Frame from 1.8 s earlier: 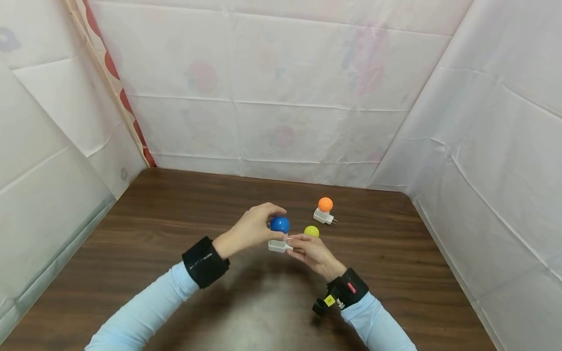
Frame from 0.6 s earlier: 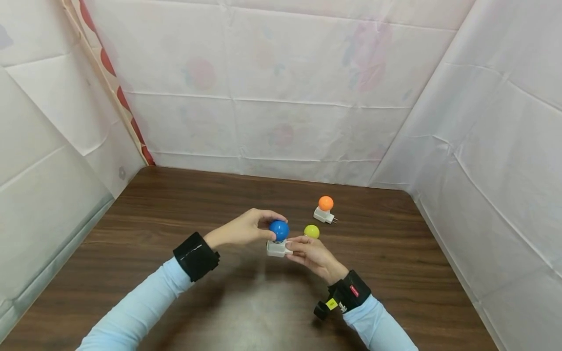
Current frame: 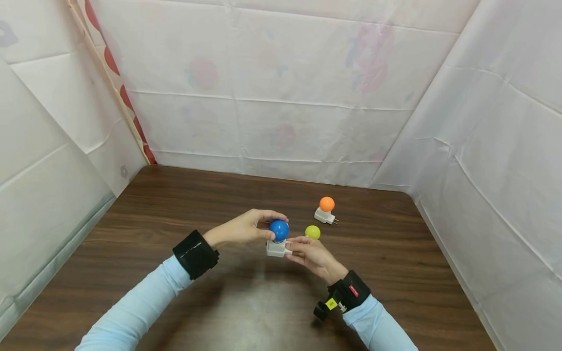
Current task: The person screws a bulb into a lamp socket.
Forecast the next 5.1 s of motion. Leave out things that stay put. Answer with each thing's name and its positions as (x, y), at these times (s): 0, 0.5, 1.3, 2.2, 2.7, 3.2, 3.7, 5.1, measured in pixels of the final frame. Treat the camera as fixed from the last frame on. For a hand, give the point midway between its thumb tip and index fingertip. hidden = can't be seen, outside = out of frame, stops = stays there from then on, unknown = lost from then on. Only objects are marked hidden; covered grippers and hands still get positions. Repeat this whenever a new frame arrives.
square white plug-in lamp socket: (277, 250) (277, 249) (277, 251) (275, 256) (276, 255) (276, 256) (275, 258) (273, 263)
blue light bulb: (279, 230) (281, 228) (279, 231) (277, 237) (278, 235) (278, 236) (279, 239) (277, 243)
left hand: (274, 231) (277, 230) (276, 232) (274, 239) (274, 235) (276, 238) (275, 240) (275, 244)
right hand: (279, 245) (280, 244) (278, 246) (277, 250) (277, 249) (277, 250) (278, 252) (276, 256)

